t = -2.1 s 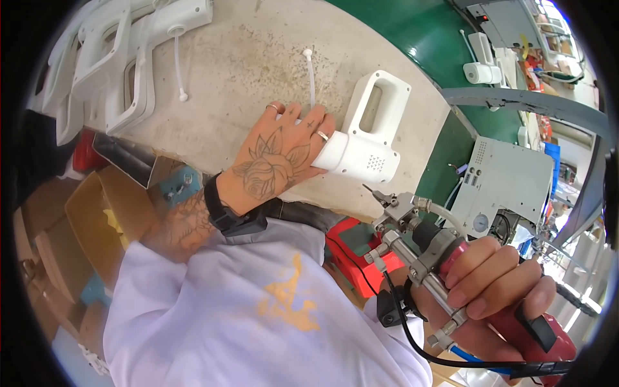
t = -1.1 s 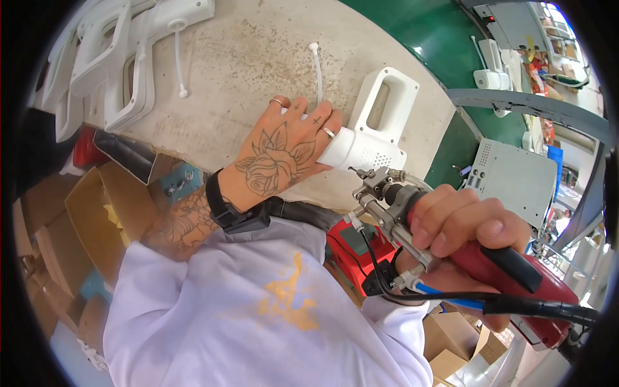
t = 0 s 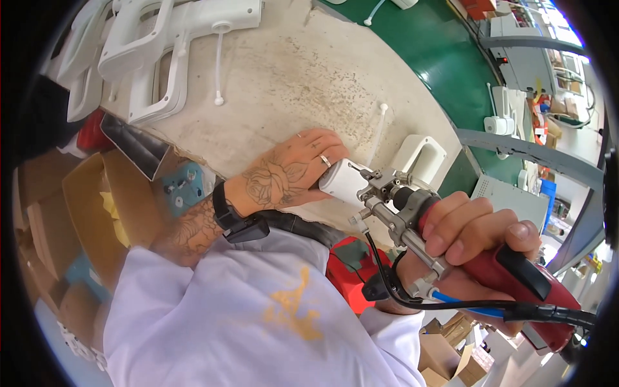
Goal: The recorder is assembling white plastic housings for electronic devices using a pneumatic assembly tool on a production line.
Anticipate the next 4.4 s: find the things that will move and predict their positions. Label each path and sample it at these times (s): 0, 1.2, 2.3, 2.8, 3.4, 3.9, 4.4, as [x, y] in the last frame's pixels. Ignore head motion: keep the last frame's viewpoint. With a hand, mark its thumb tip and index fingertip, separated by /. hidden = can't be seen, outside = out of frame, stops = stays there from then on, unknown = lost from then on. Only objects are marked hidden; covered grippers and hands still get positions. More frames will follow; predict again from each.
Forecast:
red pneumatic screwdriver: [455, 237] [417, 279] [458, 320] [468, 312] [466, 301] [464, 292] [463, 270]
white gun-shaped plastic housing: [387, 176] [379, 190] [489, 94] stops
white gun-shaped plastic housing: [402, 3] [402, 3] [402, 3] [437, 15] [384, 148] [383, 165] [375, 161]
left hand: [325, 191]/[347, 156] [327, 191]/[363, 157] [440, 43]/[430, 16] [383, 15]/[383, 2] [358, 138]/[382, 108] [350, 190]/[391, 167] [356, 199]/[394, 168]
right hand: [496, 352]/[527, 230] [452, 377]/[477, 282] [461, 364]/[477, 316] [453, 346]/[474, 300] [470, 356]/[488, 297] [478, 363]/[507, 304] [482, 342]/[497, 273]

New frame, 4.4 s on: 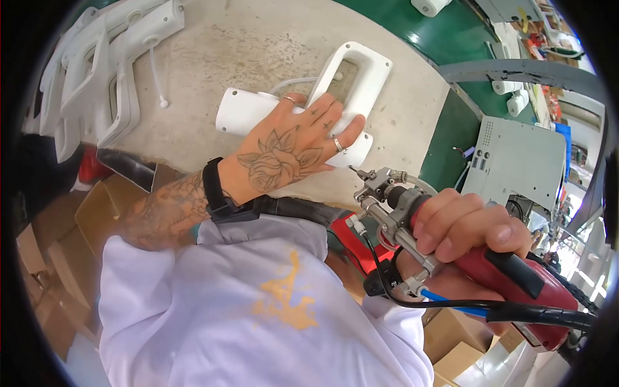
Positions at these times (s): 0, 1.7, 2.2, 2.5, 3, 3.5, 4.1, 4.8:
red pneumatic screwdriver: [447, 234] [445, 181] [454, 215] [434, 194] [442, 204] [484, 157] [457, 119] [427, 79]
white gun-shaped plastic housing: [317, 114] [303, 123] [296, 136] [294, 134] [293, 144] [288, 157] [289, 154] [265, 156]
left hand: [328, 165]/[359, 120] [313, 166]/[330, 117] [302, 171]/[321, 135] [300, 168]/[319, 134] [297, 175]/[318, 140] [289, 188]/[314, 159] [291, 189]/[314, 159] [253, 175]/[271, 142]
right hand: [485, 343]/[500, 234] [499, 276]/[493, 168] [518, 357]/[562, 223] [509, 328]/[514, 191] [512, 345]/[528, 188] [555, 310]/[573, 128] [546, 230]/[500, 92] unknown

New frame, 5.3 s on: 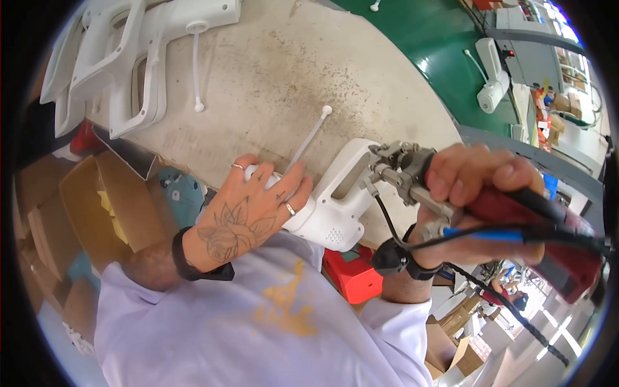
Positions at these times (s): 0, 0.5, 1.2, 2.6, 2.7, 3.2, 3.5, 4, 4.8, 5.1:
red pneumatic screwdriver: [469, 192] [490, 265] [474, 315] [458, 324] [452, 327] [432, 317] [430, 321] [423, 318] [428, 335] [427, 336]
white gun-shaped plastic housing: [317, 203] [330, 206] [358, 242] [339, 239] [337, 243] [337, 247] [336, 257] stops
white gun-shaped plastic housing: hidden hidden outside [419, 107] stops
left hand: [280, 200]/[303, 179] [283, 207]/[302, 180] outside [336, 189]/[327, 148] [328, 193]/[330, 155] [342, 197]/[335, 180] [359, 191]/[342, 182] [345, 202]/[338, 181] [349, 201]/[345, 185] [351, 200]/[345, 186]
right hand: [531, 286]/[504, 176] [498, 384]/[567, 283] [471, 357]/[503, 284] [463, 385]/[491, 329] outside/[488, 353] outside/[507, 362] outside/[505, 367] outside/[482, 364] outside/[478, 366] outside/[483, 366]

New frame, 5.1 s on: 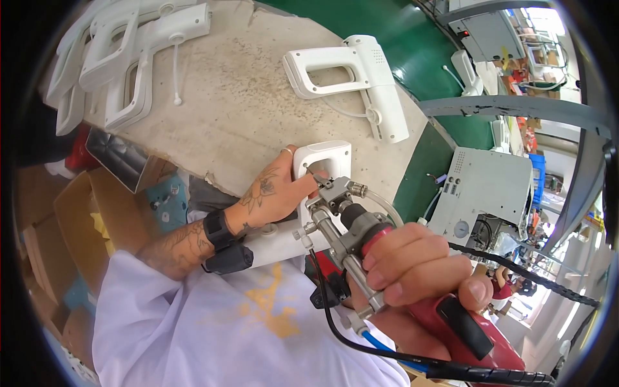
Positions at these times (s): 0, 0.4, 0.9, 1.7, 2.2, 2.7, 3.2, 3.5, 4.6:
red pneumatic screwdriver: [399, 261] [402, 259] [397, 253] [401, 255] [400, 252] [412, 264] [398, 262] [416, 265] [403, 268]
white gun-shaped plastic housing: [300, 215] [301, 215] [305, 215] [309, 215] [310, 217] [311, 216] [317, 219] stops
left hand: [317, 175]/[312, 167] [324, 176]/[311, 164] [326, 181]/[313, 164] [323, 178]/[315, 163] [327, 176]/[318, 164] [328, 179]/[319, 166] [338, 182]/[325, 167] [333, 179]/[325, 167] [338, 185]/[328, 167]
right hand: [431, 374]/[492, 281] [423, 377]/[472, 283] [413, 350]/[433, 272] [418, 365]/[466, 275] [421, 349]/[438, 276] [430, 366]/[487, 272] [404, 347]/[429, 272] [445, 355]/[468, 269] [415, 343]/[433, 276]

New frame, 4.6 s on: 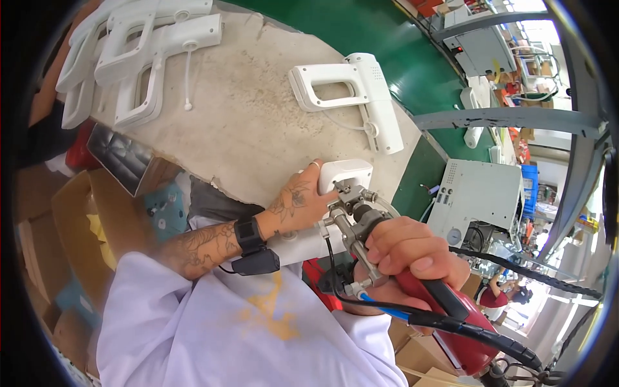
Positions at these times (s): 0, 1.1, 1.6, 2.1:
red pneumatic screwdriver: [401, 256] [406, 256] [411, 267] [469, 264]
white gun-shaped plastic housing: [317, 223] [318, 220] [313, 221] [321, 201]
left hand: [337, 192]/[327, 175] [339, 187]/[328, 176] [333, 185]/[329, 179] [343, 157]/[326, 157]
right hand: [416, 326]/[428, 263] [415, 333]/[473, 249] [431, 357]/[498, 275] [492, 326]/[510, 230]

